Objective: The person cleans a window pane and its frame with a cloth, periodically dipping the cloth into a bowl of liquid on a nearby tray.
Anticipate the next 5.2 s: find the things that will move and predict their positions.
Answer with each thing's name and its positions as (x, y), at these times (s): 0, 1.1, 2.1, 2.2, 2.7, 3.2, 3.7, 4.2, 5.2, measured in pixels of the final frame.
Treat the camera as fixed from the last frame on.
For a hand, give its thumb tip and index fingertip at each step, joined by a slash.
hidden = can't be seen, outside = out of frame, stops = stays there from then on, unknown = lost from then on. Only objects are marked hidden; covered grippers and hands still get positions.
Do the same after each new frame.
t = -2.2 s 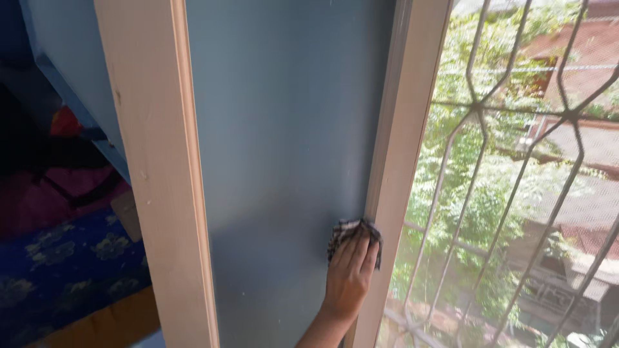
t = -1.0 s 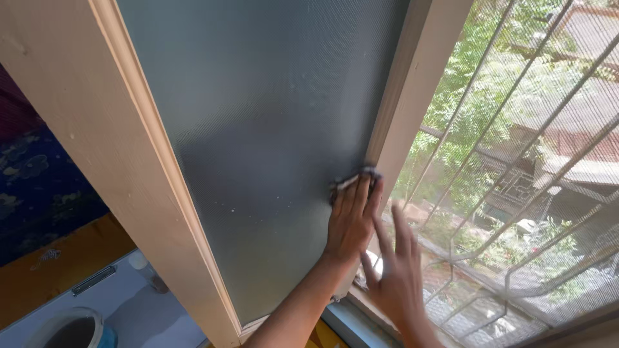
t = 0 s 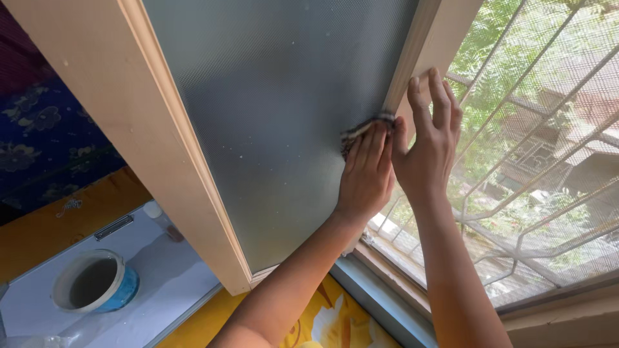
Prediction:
black and white checkered cloth: (366, 131) (347, 182) (351, 197) (345, 215) (326, 241) (319, 243) (319, 243) (264, 264) (316, 248)
left hand: (387, 166)/(387, 135) (360, 208)/(363, 183) (363, 221)/(365, 196) (350, 235)/(355, 211) (332, 257)/(335, 239) (329, 268)/(327, 244) (306, 270)/(311, 249) (262, 321)/(258, 314) (284, 288)/(288, 258)
right hand: (400, 118)/(410, 79) (371, 173)/(383, 148) (380, 171)/(389, 148) (380, 172)/(389, 149) (359, 211)/(361, 188) (332, 265)/(330, 250) (302, 259)/(319, 236) (267, 290)/(268, 261) (300, 265)/(313, 242)

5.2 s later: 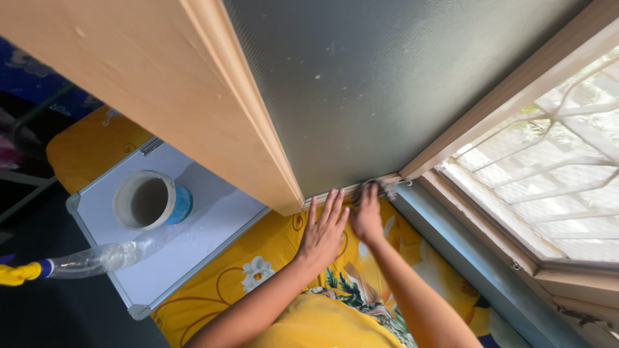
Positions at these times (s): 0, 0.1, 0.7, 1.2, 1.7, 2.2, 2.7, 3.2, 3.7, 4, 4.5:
black and white checkered cloth: (372, 190) (358, 193) (385, 192) (381, 193) (378, 188) (396, 199) (390, 191) (402, 195) (355, 205) (394, 190) (363, 203)
left hand: (342, 237)/(348, 206) (341, 237)/(345, 206) (344, 243)/(342, 216) (355, 247)/(350, 219) (361, 251)/(354, 228) (350, 276)/(338, 257) (317, 278)/(308, 257) (282, 298)/(274, 278) (298, 270)/(289, 250) (292, 278)/(282, 260) (299, 271)/(289, 254)
right hand: (353, 207)/(369, 184) (345, 213)/(357, 189) (397, 186)/(402, 180) (394, 184)/(397, 180) (396, 183)/(402, 184) (412, 191)/(414, 185) (390, 188)/(401, 183) (381, 205)/(388, 193) (359, 210)/(359, 199) (409, 189)/(415, 186) (380, 198)/(376, 194)

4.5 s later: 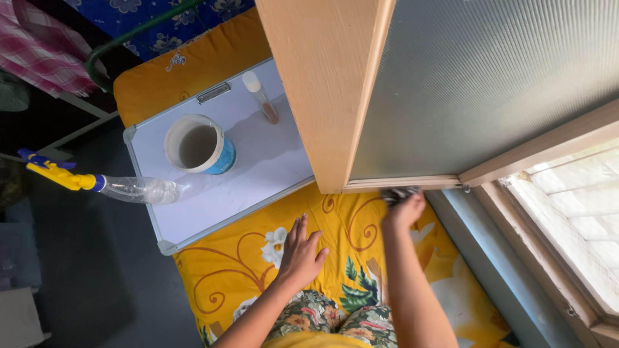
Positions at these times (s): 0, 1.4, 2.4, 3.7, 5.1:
black and white checkered cloth: (399, 195) (347, 204) (452, 200) (347, 195) (355, 170)
left hand: (324, 250)/(317, 231) (325, 239)/(316, 221) (307, 195)/(316, 157) (313, 203)/(313, 174) (345, 169)/(332, 85)
right hand: (420, 193)/(416, 188) (356, 201)/(361, 197) (422, 205)/(430, 197) (332, 211)/(342, 189) (329, 185)/(336, 162)

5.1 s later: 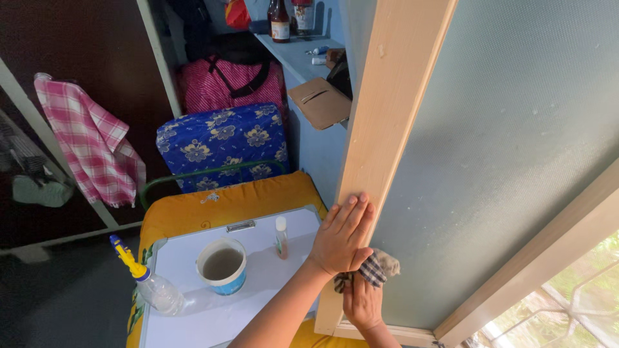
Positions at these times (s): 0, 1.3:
black and white checkered cloth: (368, 270) (420, 137)
right hand: (348, 279)/(356, 261) (386, 159)/(397, 136)

